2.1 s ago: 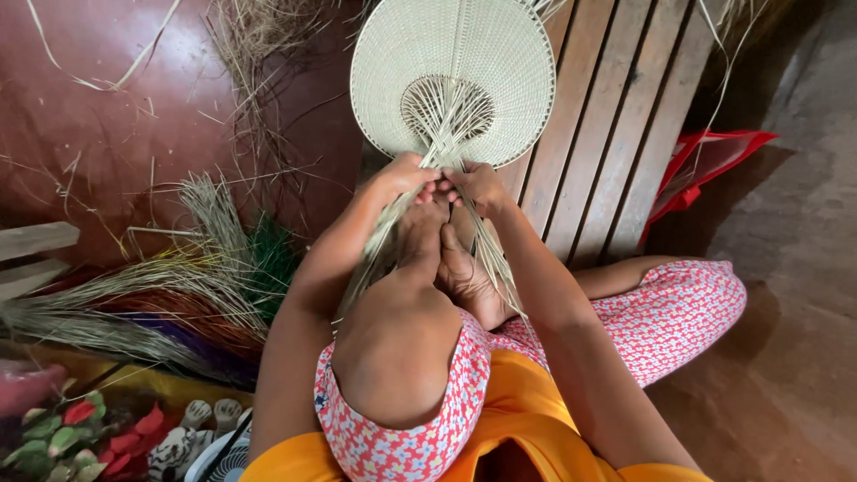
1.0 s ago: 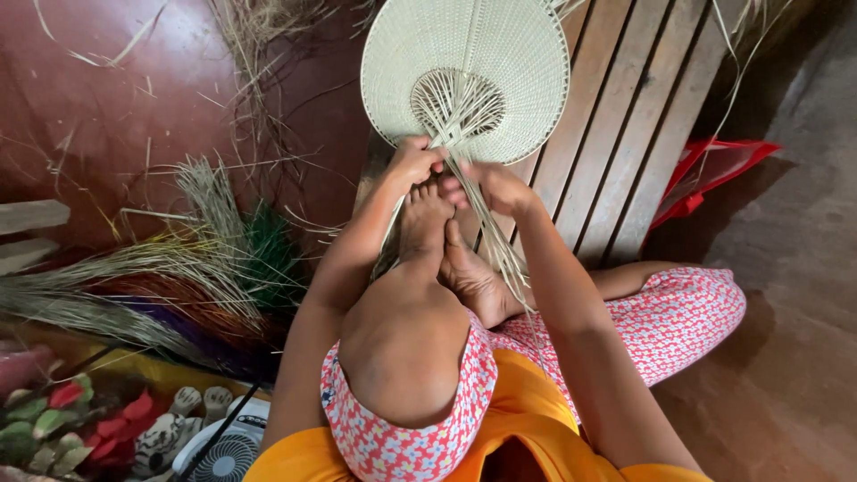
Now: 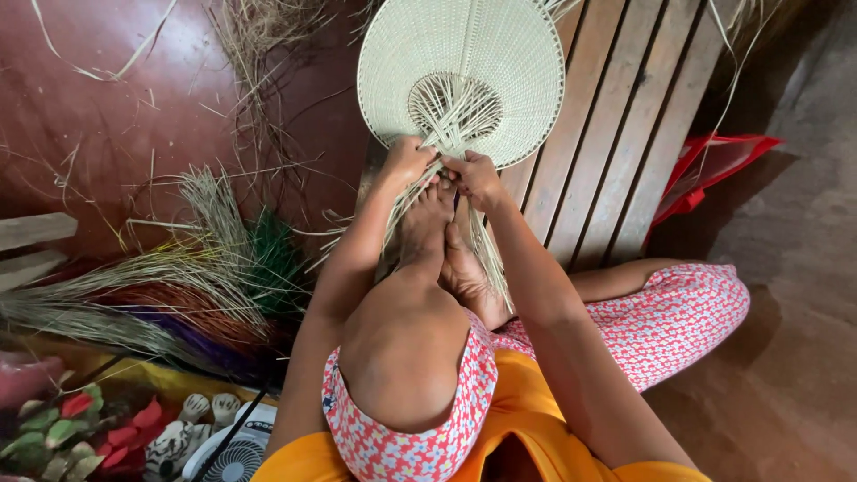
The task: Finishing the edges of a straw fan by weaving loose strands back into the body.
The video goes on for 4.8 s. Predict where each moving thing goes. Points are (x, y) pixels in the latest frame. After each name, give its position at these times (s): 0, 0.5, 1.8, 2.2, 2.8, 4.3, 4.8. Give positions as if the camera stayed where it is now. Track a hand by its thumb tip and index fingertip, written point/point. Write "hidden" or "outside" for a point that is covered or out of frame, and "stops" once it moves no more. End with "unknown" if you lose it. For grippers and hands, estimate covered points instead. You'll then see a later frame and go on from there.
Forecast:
left hand: (442, 153)/(434, 163) (436, 167)/(432, 174) (436, 152)/(439, 150) (441, 159)/(431, 163) (466, 127)/(450, 128) (435, 153)/(427, 147) (435, 145)/(433, 147)
right hand: (445, 158)/(452, 161) (451, 157)/(459, 155) (449, 156)/(460, 155) (446, 160)/(458, 158) (451, 154)/(459, 156) (446, 147)/(466, 150) (452, 153)/(465, 152)

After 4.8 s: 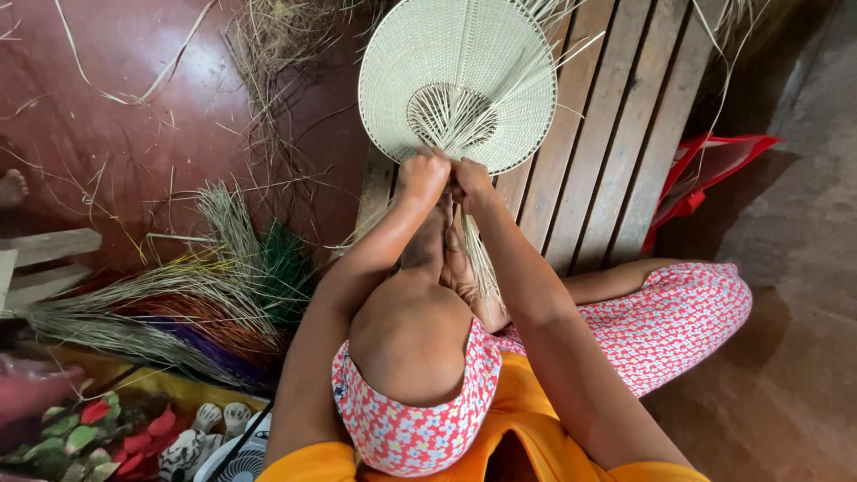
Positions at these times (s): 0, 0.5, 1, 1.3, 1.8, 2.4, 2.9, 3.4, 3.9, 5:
left hand: (432, 153)/(429, 154) (425, 181)/(422, 183) (433, 181)/(440, 195) (435, 177)/(443, 192) (447, 164)/(434, 198) (417, 163)/(423, 169) (371, 153)/(355, 125) (414, 186)/(414, 196) (451, 156)/(449, 164) (451, 166)/(445, 176)
right hand: (449, 160)/(463, 158) (442, 158)/(462, 161) (444, 158)/(463, 162) (445, 159)/(465, 161) (444, 158)/(452, 161) (439, 159)/(447, 166) (442, 157)/(446, 164) (440, 163)/(447, 170) (442, 168)/(449, 175) (463, 184)/(456, 177)

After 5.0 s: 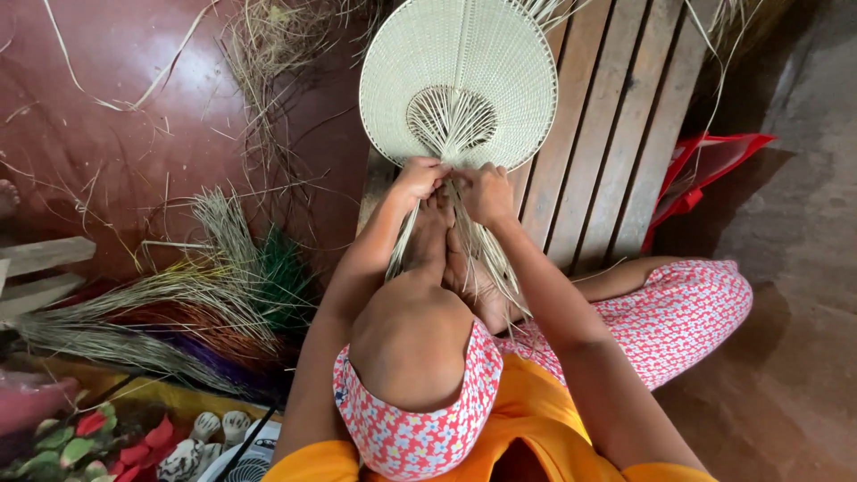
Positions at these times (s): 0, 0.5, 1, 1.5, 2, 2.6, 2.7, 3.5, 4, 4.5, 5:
right hand: (461, 182)/(454, 175) (455, 185)/(456, 184) (452, 155)/(449, 164) (454, 153)/(454, 162) (466, 155)/(462, 165) (475, 153)/(470, 154) (465, 164)/(463, 162) (435, 197)/(442, 188) (468, 161)/(465, 168) (456, 162)/(466, 169) (461, 192)/(446, 186)

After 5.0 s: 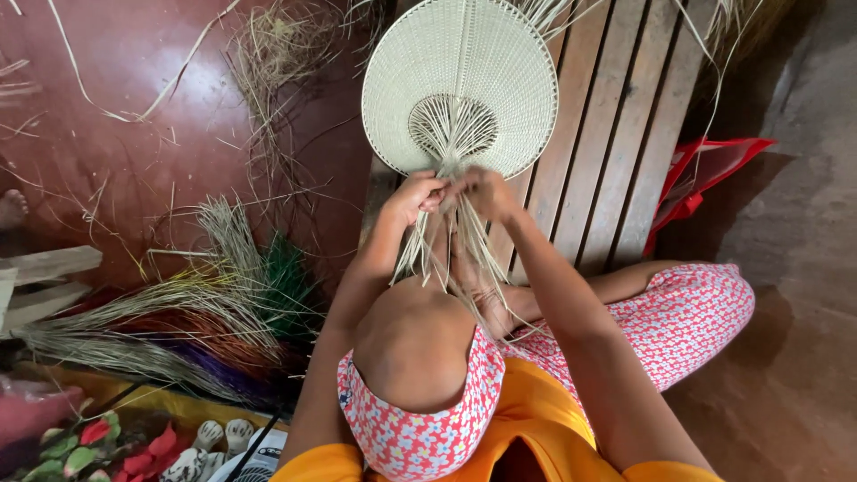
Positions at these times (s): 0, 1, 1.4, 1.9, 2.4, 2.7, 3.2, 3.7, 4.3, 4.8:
left hand: (448, 179)/(443, 182) (451, 174)/(443, 183) (440, 172)/(441, 172) (445, 174)/(445, 179) (442, 172)/(440, 177) (445, 173)/(443, 179) (426, 192)/(424, 201) (389, 192)/(397, 183) (441, 176)/(432, 184) (433, 188)/(424, 192)
right hand: (464, 197)/(449, 191) (453, 183)/(451, 202) (451, 187)/(444, 199) (456, 194)/(453, 199) (441, 167)/(450, 180) (452, 182)/(450, 188) stops

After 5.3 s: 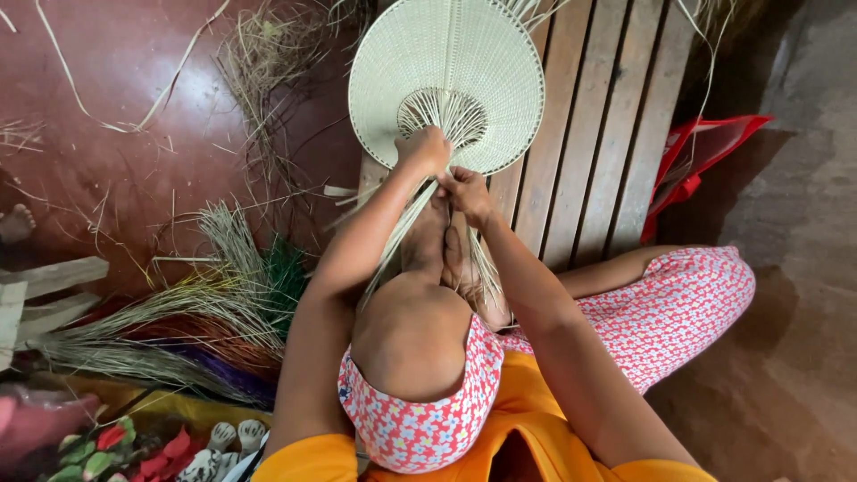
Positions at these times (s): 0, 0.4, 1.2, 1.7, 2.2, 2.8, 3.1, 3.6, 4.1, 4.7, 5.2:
left hand: (446, 143)/(438, 149) (432, 156)/(423, 171) (431, 176)/(431, 165) (415, 182)/(415, 185) (444, 191)/(445, 205) (446, 152)/(449, 161) (395, 191)/(394, 182) (437, 159)/(432, 177) (442, 170)/(442, 179) (438, 178)/(437, 185) (439, 178)/(440, 186)
right hand: (437, 174)/(440, 180) (440, 171)/(444, 180) (437, 170)/(443, 178) (438, 172)/(442, 176) (436, 174)/(440, 178) (439, 176)/(439, 176) (434, 172)/(438, 174) (439, 175)/(447, 185) (485, 270)/(488, 271) (453, 196)/(448, 189) (449, 204)/(458, 212)

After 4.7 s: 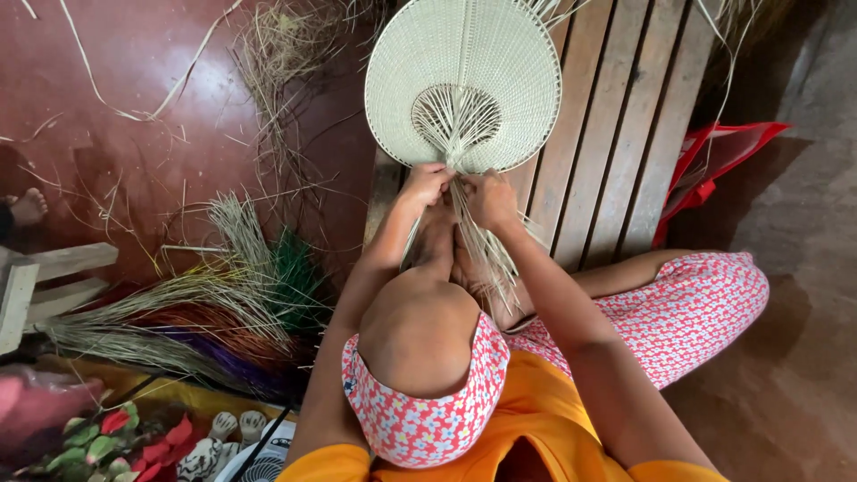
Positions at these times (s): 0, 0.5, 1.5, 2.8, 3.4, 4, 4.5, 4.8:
round woven straw fan with loose strands: (463, 86) (465, 83) (470, 83) (459, 85) (480, 81) stops
right hand: (467, 188)/(462, 181) (463, 196)/(472, 205) (465, 166)/(468, 180) (450, 176)/(447, 182) (431, 217)/(433, 219) (462, 162)/(467, 170) (444, 165)/(439, 156) (469, 210)/(464, 205)

